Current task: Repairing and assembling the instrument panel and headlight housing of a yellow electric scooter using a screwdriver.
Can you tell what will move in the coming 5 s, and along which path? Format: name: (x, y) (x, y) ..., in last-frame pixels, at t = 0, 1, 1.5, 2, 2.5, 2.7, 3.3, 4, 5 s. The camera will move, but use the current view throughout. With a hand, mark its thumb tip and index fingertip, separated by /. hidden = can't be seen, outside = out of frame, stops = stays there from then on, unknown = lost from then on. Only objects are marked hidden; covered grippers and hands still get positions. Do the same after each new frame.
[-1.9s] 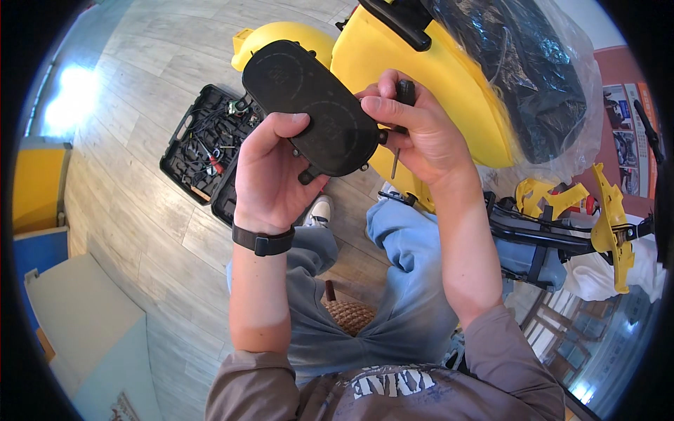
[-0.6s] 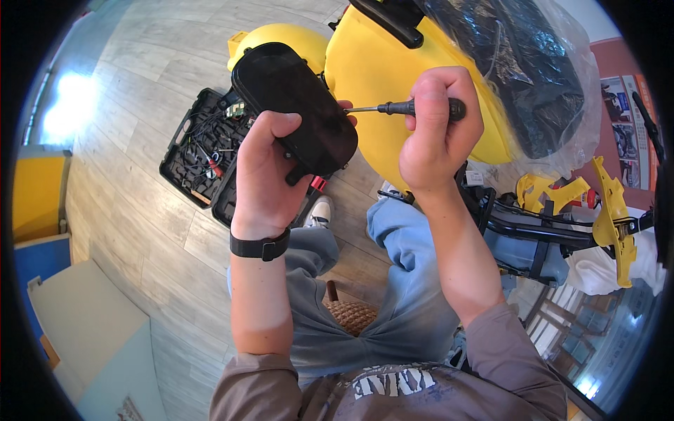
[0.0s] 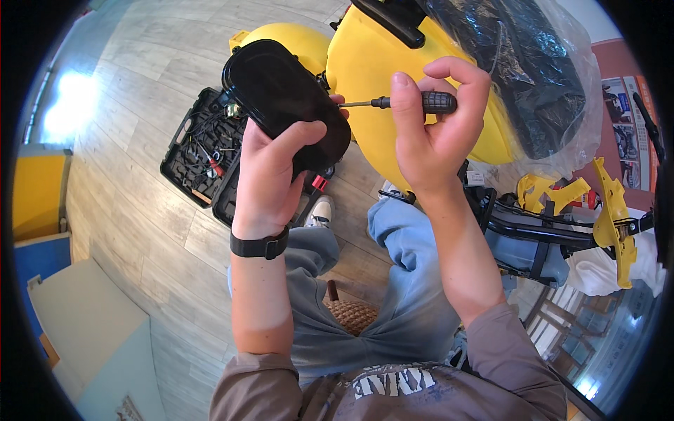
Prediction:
black oval instrument panel: (286, 103) (250, 96) (233, 104) (238, 104) (230, 109) stops
black-handled screwdriver: (398, 102) (376, 97) (363, 94) (358, 91) (357, 92) (357, 94) (350, 95) stops
left hand: (315, 122)/(321, 91) (303, 118)/(287, 70) (290, 111)/(271, 70) (291, 106)/(271, 70) (284, 103)/(264, 64) (286, 104)/(265, 63) (282, 102)/(262, 63) (285, 104)/(258, 67) (285, 103)/(267, 62)
right hand: (399, 76)/(428, 69) (396, 95)/(410, 78) (373, 94)/(396, 90) (363, 106)/(380, 89) (361, 102)/(379, 100) (363, 101)/(380, 105) (354, 108)/(383, 95) (350, 106)/(375, 100) (360, 100)/(375, 111)

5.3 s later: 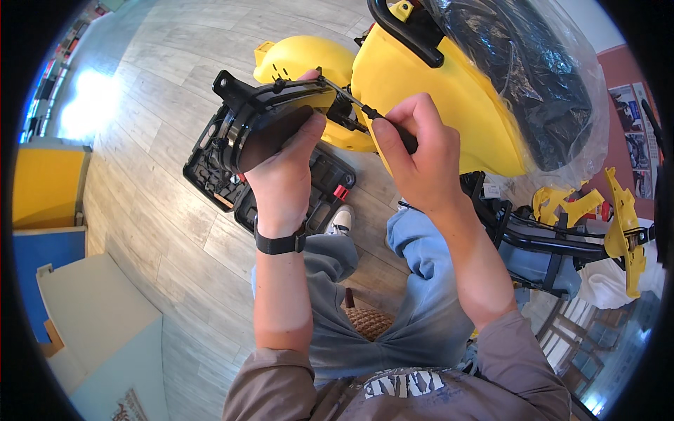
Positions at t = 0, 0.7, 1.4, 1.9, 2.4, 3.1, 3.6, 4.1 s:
black oval instrument panel: (271, 120) (194, 137) (339, 121) (379, 93) (391, 89) (313, 119) (332, 127) (330, 136)
black-handled screwdriver: (374, 115) (374, 117) (330, 179) (324, 173) (334, 171) (386, 180) (446, 125) (434, 111)
left hand: (321, 117)/(305, 78) (216, 121)/(212, 111) (333, 108)/(354, 97) (387, 116)/(381, 116) (397, 112)/(396, 114) (298, 105)/(323, 90) (328, 114)/(332, 85) (289, 103)/(330, 81)
right hand: (376, 122)/(396, 120) (376, 124)/(379, 126) (323, 183)/(324, 179) (318, 177)/(322, 174) (327, 175)/(333, 175) (367, 154)/(367, 152) (400, 108)/(398, 100) (390, 96)/(384, 97)

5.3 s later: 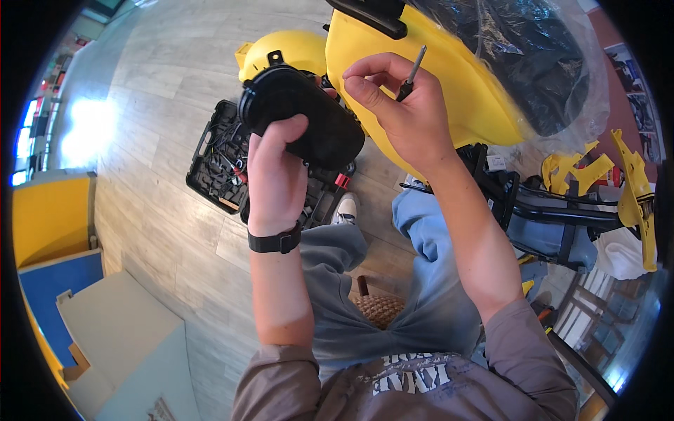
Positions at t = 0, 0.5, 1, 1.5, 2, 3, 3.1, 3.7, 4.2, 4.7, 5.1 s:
black oval instrument panel: (303, 118) (319, 120) (318, 119) (321, 127) (336, 130) (345, 142) (340, 140) (299, 128) (303, 128) (300, 126) (289, 119)
black-handled screwdriver: (406, 88) (411, 91) (412, 90) (403, 91) (406, 87) (396, 90) (395, 90) (379, 72) (366, 89) stops
left hand: (290, 112)/(302, 81) (321, 138)/(321, 82) (327, 141)/(324, 83) (330, 147)/(338, 114) (319, 123)/(341, 91) (293, 127)/(344, 91) (289, 124)/(341, 88) (250, 129)/(291, 78) (264, 130)/(295, 80) (271, 129)/(298, 78) (318, 138)/(299, 77)
right hand: (343, 88)/(346, 80) (340, 96)/(348, 86) (341, 99)/(351, 90) (352, 114)/(365, 101) (350, 90)/(355, 90) (355, 90)/(373, 98) (355, 82)/(371, 95) (369, 80)/(383, 70) (365, 96)/(373, 90) (365, 95)/(374, 91) (387, 83)/(390, 81)

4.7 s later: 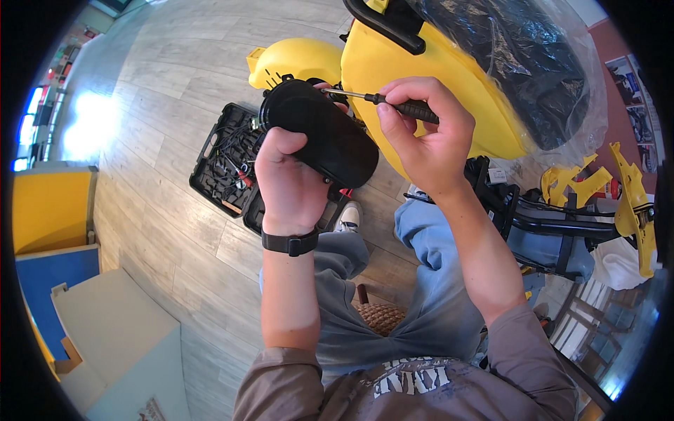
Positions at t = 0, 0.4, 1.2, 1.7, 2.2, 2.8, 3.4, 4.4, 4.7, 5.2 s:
black oval instrument panel: (320, 133) (309, 125) (286, 131) (288, 134) (290, 134) (293, 131) (299, 127) (334, 104) (357, 126) (357, 111)
black-handled screwdriver: (383, 101) (387, 101) (382, 115) (384, 116) (381, 116) (381, 119) (381, 121) (381, 196) (342, 162) (340, 162)
left hand: (293, 133)/(319, 86) (336, 145)/(321, 86) (319, 131)/(291, 95) (315, 136)/(298, 100) (312, 133)/(296, 93) (311, 134)/(297, 96) (313, 136)/(302, 99) (316, 91)/(328, 89) (347, 111)/(355, 108) (358, 116)/(375, 121)
right hand: (383, 107)/(392, 104) (405, 97)/(407, 95) (392, 129)/(408, 115) (396, 128)/(414, 111) (394, 132)/(410, 119) (384, 139)/(404, 119) (386, 135)/(401, 128) (369, 192)/(379, 194) (338, 164)/(341, 163) (337, 161)/(337, 160)

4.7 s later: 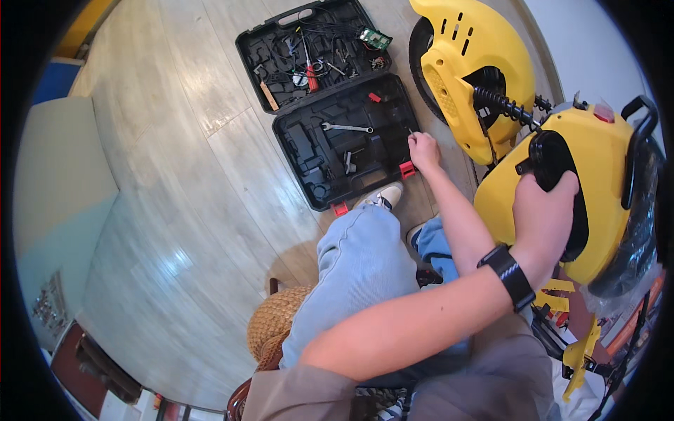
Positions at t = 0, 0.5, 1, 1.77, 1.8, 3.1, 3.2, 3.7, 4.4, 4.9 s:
black oval instrument panel: (558, 192) (559, 175) (565, 176) (596, 200) (598, 199) (560, 200) (560, 200) (567, 197) (571, 198) (574, 203)
black-handled screwdriver: (415, 140) (404, 135) (407, 134) (457, 158) (466, 158) (584, 231) (583, 229) (580, 224) (581, 232) (578, 237)
left hand: (569, 179)/(565, 176) (570, 191)/(561, 195) (575, 192)/(562, 191) (606, 211)/(597, 181) (608, 212)/(601, 182) (563, 151)/(575, 173) (560, 157)/(574, 179) (572, 179)/(577, 175) (579, 186)/(577, 170) (578, 186)/(584, 182)
right hand: (410, 139)/(412, 140) (402, 132)/(403, 131) (409, 131)/(411, 132) (436, 149)/(436, 157) (447, 150)/(445, 157) (585, 200)/(586, 200) (584, 198)/(586, 201) (579, 197)/(589, 199) (583, 200)/(589, 201) (578, 202)/(585, 197)

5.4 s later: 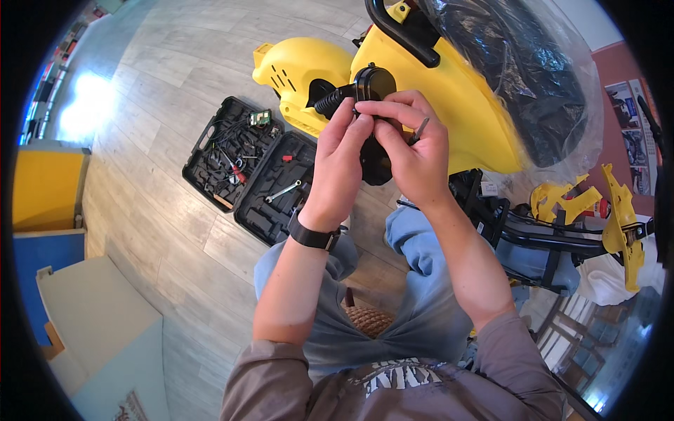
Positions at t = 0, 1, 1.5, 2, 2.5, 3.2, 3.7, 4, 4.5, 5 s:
black oval instrument panel: (375, 124) (355, 113) (340, 104) (345, 106) (351, 105) (356, 94) (351, 100) stops
black-handled screwdriver: (415, 137) (418, 130) (405, 127) (390, 110) (400, 108) (404, 110) (402, 111) (404, 112) (400, 115) (398, 119)
left hand: (364, 116)/(374, 99) (331, 99)/(347, 79) (324, 95)/(325, 80) (335, 98)/(342, 81) (343, 98)/(345, 82) (355, 110)/(349, 81) (365, 124)/(347, 81) (365, 127)/(348, 77) stops
right hand: (380, 121)/(365, 106) (429, 116)/(420, 113) (400, 114)/(385, 115) (379, 121)/(380, 95) (401, 110)/(403, 102) (408, 105)/(407, 106) (404, 109)/(408, 110) (411, 118)/(413, 106) (403, 117)/(408, 113) (399, 120)/(410, 120)

